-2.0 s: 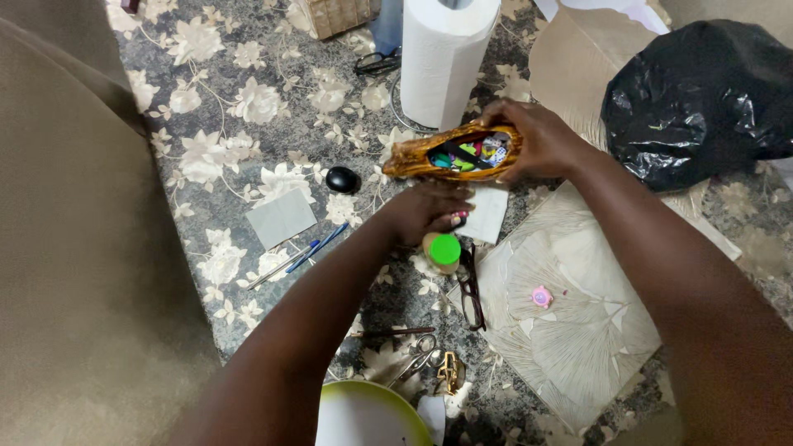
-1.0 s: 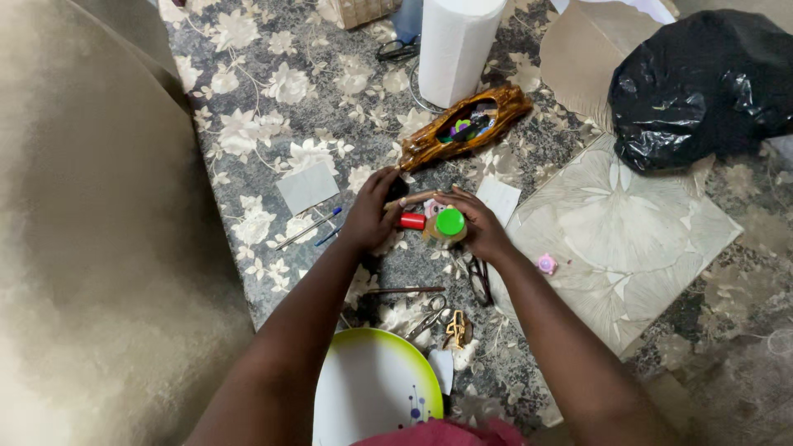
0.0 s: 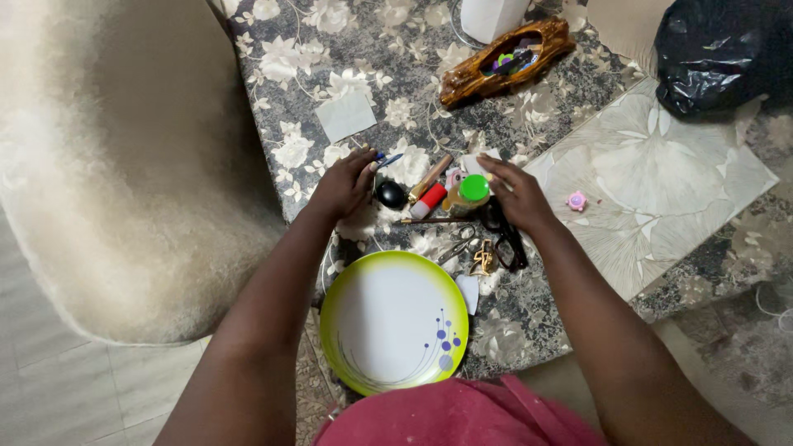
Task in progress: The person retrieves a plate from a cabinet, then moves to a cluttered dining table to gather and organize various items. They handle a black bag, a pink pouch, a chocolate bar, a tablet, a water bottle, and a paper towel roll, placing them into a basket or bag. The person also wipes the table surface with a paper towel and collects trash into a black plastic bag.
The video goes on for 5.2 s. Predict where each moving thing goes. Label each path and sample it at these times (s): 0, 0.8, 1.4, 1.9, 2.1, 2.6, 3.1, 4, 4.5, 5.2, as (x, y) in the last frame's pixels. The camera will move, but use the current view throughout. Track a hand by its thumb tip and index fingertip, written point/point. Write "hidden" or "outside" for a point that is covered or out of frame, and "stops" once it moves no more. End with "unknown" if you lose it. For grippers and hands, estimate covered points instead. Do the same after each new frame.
white plate with green rim: (394, 322) (408, 319) (441, 328) (502, 311) (536, 289) (628, 273) (630, 227) (640, 241) stops
rectangular beige placemat: (644, 190) (644, 190) (631, 211) (650, 230) (651, 240) (634, 261) (634, 261) (634, 261) (628, 257) (599, 264)
bottle with green cap: (468, 195) (468, 198) (468, 198) (468, 198) (468, 198) (468, 198) (468, 198) (468, 198) (468, 198) (415, 198)
black oval case: (392, 195) (392, 195) (392, 195) (392, 195) (392, 195) (392, 195) (392, 195) (392, 195) (392, 195) (360, 202)
blue pen: (388, 161) (364, 183) stops
clear pen with blue cap: (374, 156) (346, 173) stops
dark-framed eyeglasses: (506, 238) (506, 238) (506, 238) (506, 238) (506, 238) (506, 238) (506, 238) (506, 238) (518, 206) (435, 206)
dark brown pencil: (436, 221) (436, 221) (436, 221) (436, 221) (436, 221) (436, 221) (436, 221) (436, 221) (436, 221) (401, 230)
metal scissors: (457, 245) (457, 245) (457, 245) (457, 245) (457, 245) (457, 245) (457, 245) (457, 245) (457, 245) (418, 265)
gold hair clip: (483, 256) (483, 256) (483, 256) (483, 256) (483, 256) (483, 256) (483, 256) (484, 262) (430, 266) (430, 266)
folded white paper: (478, 164) (501, 176) stops
red tube with pale cap: (429, 201) (429, 201) (429, 201) (429, 201) (429, 201) (429, 201) (429, 201) (429, 201) (429, 201) (388, 204)
left hand: (372, 166)/(372, 150) (345, 321)/(348, 309) (380, 325)/(386, 317) (446, 311)/(450, 302) (476, 293)/(476, 279) (571, 269)/(570, 256) (549, 265)/(563, 254) (439, 292)/(445, 259) (416, 291)/(419, 267) (370, 247)/(371, 222)
right hand: (491, 182)/(480, 160) (466, 314)/(473, 316) (564, 297)/(594, 265) (550, 306)/(543, 298) (561, 302)/(534, 292) (699, 305)/(684, 287) (693, 252)/(686, 241) (471, 270)/(516, 231) (497, 231)/(529, 188) (434, 231)/(443, 198)

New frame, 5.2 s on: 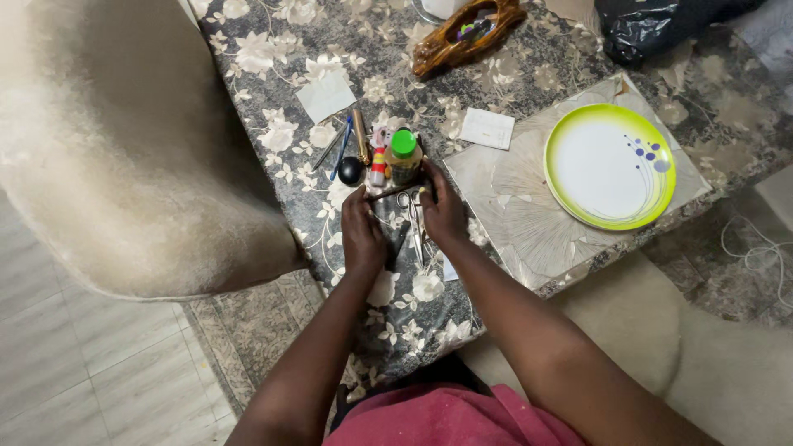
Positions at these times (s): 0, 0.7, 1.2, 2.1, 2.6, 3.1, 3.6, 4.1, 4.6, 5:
black plastic bag: (663, 25) (663, 25) (663, 25) (575, 118) (499, 190) (432, 291) outside outside outside outside
dark brown pencil: (394, 191) (376, 198) stops
folded white paper: (487, 129) (459, 139) (444, 187) stops
left hand: (367, 212)/(365, 187) (406, 229)/(411, 199) (509, 216)/(513, 181) (559, 138)/(562, 115) (538, 179)/(541, 136) (449, 387)/(363, 253) outside outside outside outside
right hand: (425, 192)/(429, 158) (465, 165)/(475, 136) (594, 90)/(610, 69) (683, 149)/(709, 92) (523, 207)/(515, 190) (418, 255)/(402, 229) outside outside outside outside

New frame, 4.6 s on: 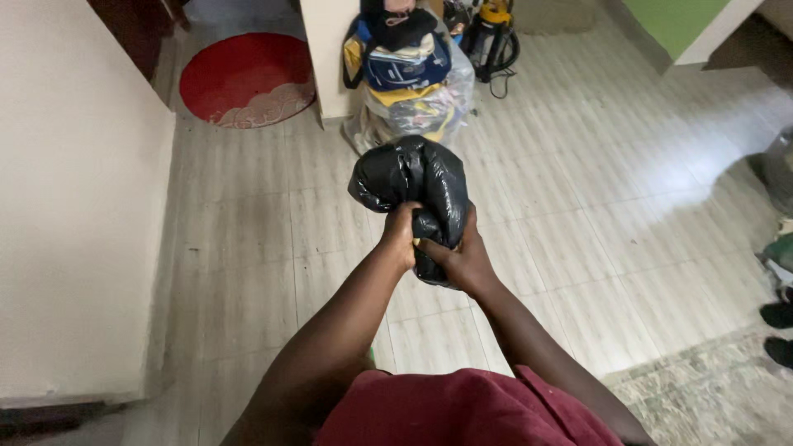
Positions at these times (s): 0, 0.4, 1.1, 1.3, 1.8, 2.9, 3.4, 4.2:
black plastic bag: (416, 201) (408, 108) outside outside hidden hidden hidden hidden
left hand: (420, 205)/(431, 200) (419, 110)/(424, 115) (378, 22)/(381, 27) (396, 20)/(398, 24) (530, 30)/(535, 36) outside outside unknown
right hand: (422, 243)/(451, 196) (423, 133)/(431, 121) outside (424, 8)/(418, 17) (548, 35)/(557, 33) outside outside unknown

